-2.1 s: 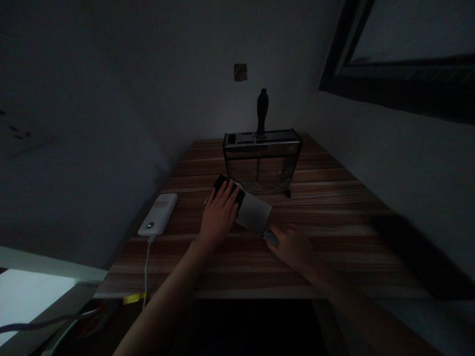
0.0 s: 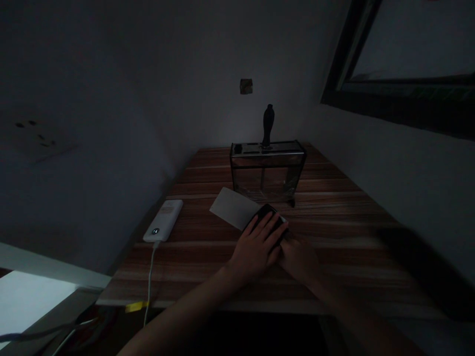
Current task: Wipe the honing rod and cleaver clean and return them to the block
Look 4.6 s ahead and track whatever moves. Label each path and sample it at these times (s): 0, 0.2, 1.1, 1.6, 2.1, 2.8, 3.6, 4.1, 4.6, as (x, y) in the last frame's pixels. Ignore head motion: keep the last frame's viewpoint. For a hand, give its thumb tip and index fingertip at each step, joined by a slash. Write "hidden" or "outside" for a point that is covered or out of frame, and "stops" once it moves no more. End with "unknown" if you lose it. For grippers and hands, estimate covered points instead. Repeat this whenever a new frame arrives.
dark wiping cloth: (267, 222) (263, 218) (223, 197) (222, 196) (228, 198) (253, 211) (270, 224) (268, 222) (244, 206)
left hand: (282, 249)/(288, 224) (275, 242)/(281, 219) (234, 208)/(234, 190) (233, 206)/(230, 187) (238, 211)/(236, 190) (261, 229)/(263, 206) (286, 253)/(285, 222) (280, 248)/(285, 223) (254, 222)/(258, 202)

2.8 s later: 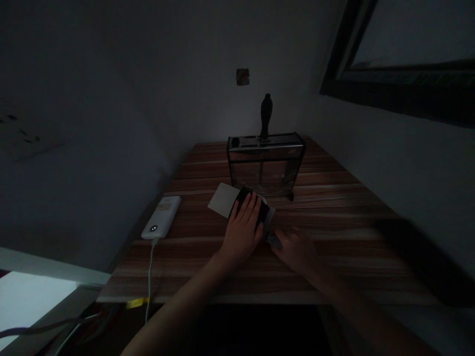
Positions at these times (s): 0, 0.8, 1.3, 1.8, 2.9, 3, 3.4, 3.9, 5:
dark wiping cloth: (252, 206) (268, 218) (267, 216) (243, 201) (223, 191) (224, 191) (233, 195) (252, 206) (269, 216)
left hand: (259, 223)/(262, 200) (285, 246)/(284, 216) (279, 242)/(283, 216) (253, 217)/(256, 196) (230, 202)/(232, 184) (230, 202)/(232, 184) (239, 208)/(244, 189) (261, 223)/(267, 203) (278, 239)/(287, 218)

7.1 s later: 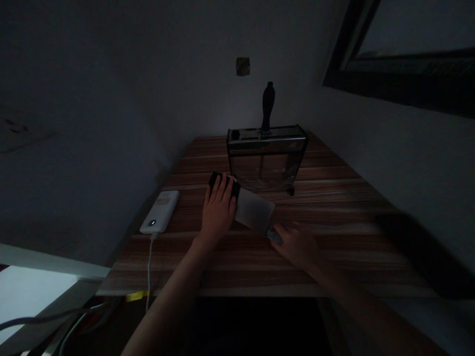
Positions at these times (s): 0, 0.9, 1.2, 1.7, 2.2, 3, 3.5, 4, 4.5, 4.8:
dark wiping cloth: (224, 187) (260, 205) (267, 210) (266, 210) (255, 202) (220, 187) (230, 191) (241, 196) (268, 215) (268, 214)
left hand: (233, 199)/(234, 179) (272, 225)/(277, 203) (280, 234)/(284, 210) (278, 234)/(284, 210) (267, 221)/(272, 200) (231, 197)/(230, 177) unknown
right hand: (273, 236)/(274, 232) (274, 235)/(275, 230) (281, 236)/(278, 234) (279, 235)/(276, 233) (275, 235)/(276, 231) (274, 236)/(273, 229) (274, 236)/(273, 229) (275, 235)/(274, 229) (282, 238)/(278, 232) (283, 239)/(278, 232)

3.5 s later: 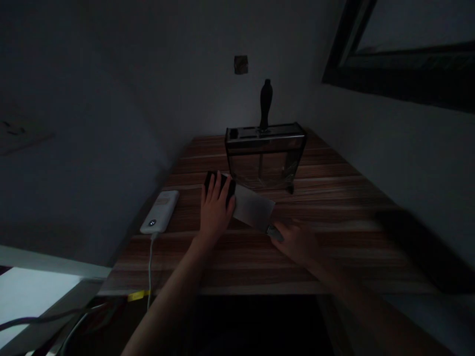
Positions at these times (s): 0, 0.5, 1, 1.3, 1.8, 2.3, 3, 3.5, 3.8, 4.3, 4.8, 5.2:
steel cleaver with grey handle: (252, 208) (254, 209) (247, 205) (247, 205) (246, 201) (255, 207) (253, 206) (253, 200) (282, 199) (369, 143) (400, 51) (353, 19)
dark wiping cloth: (230, 190) (240, 194) (268, 213) (268, 213) (265, 210) (238, 191) (222, 185) (213, 183) (221, 185) (263, 218) stops
right hand: (274, 234)/(273, 227) (275, 234)/(274, 227) (283, 236)/(278, 231) (283, 237)/(278, 231) (278, 233)/(277, 227) (276, 233)/(276, 226) (277, 232)/(275, 228) (283, 229)/(279, 222) (313, 233)/(310, 223) (382, 196)/(391, 179) (468, 38)/outside outside

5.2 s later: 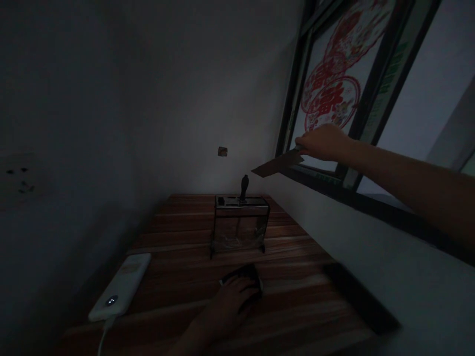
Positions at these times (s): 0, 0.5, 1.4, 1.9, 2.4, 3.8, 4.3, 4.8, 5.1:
steel cleaver with grey handle: (282, 162) (270, 167) (258, 183) (248, 204) (248, 207) (247, 210) stops
left hand: (249, 308)/(262, 291) (249, 308)/(262, 291) (250, 310)/(262, 291) (250, 309)/(262, 291) (251, 309)/(262, 291) (249, 306)/(262, 289) (244, 308)/(263, 293) (246, 309)/(263, 294) (243, 296)/(256, 285)
right hand: (297, 154)/(305, 144) (271, 142)/(281, 139) (258, 170)/(257, 165) (253, 187)/(254, 182) (253, 190)/(250, 186) (248, 190)/(241, 179) (249, 189)/(243, 178) (262, 185)/(257, 174) (279, 207)/(277, 200)

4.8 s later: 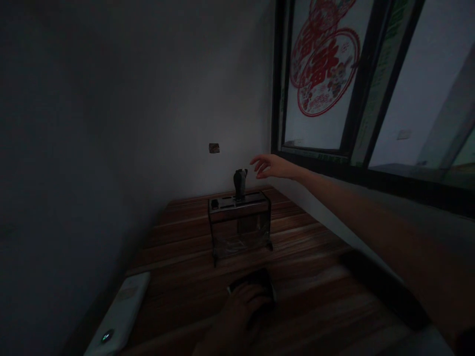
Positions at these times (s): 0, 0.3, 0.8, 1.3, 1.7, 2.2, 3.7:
steel cleaver with grey handle: (246, 212) (246, 212) (246, 212) (246, 212) (246, 212) (246, 208) (286, 202)
clear knife block with black frame: (240, 225) (240, 225) (240, 225) (241, 223) (240, 224) (239, 223) (285, 216)
left hand: (259, 322)/(276, 302) (254, 307)/(267, 292) (212, 238)/(202, 224) (214, 231)/(211, 208) (214, 229)/(212, 210) (215, 228)/(210, 208) (263, 217)/(254, 201)
right hand: (258, 179)/(251, 167) (281, 201)/(278, 193) (276, 224)/(275, 217) (267, 220)/(263, 200) (266, 217)/(260, 203) (265, 217)/(261, 203) (308, 207)/(302, 201)

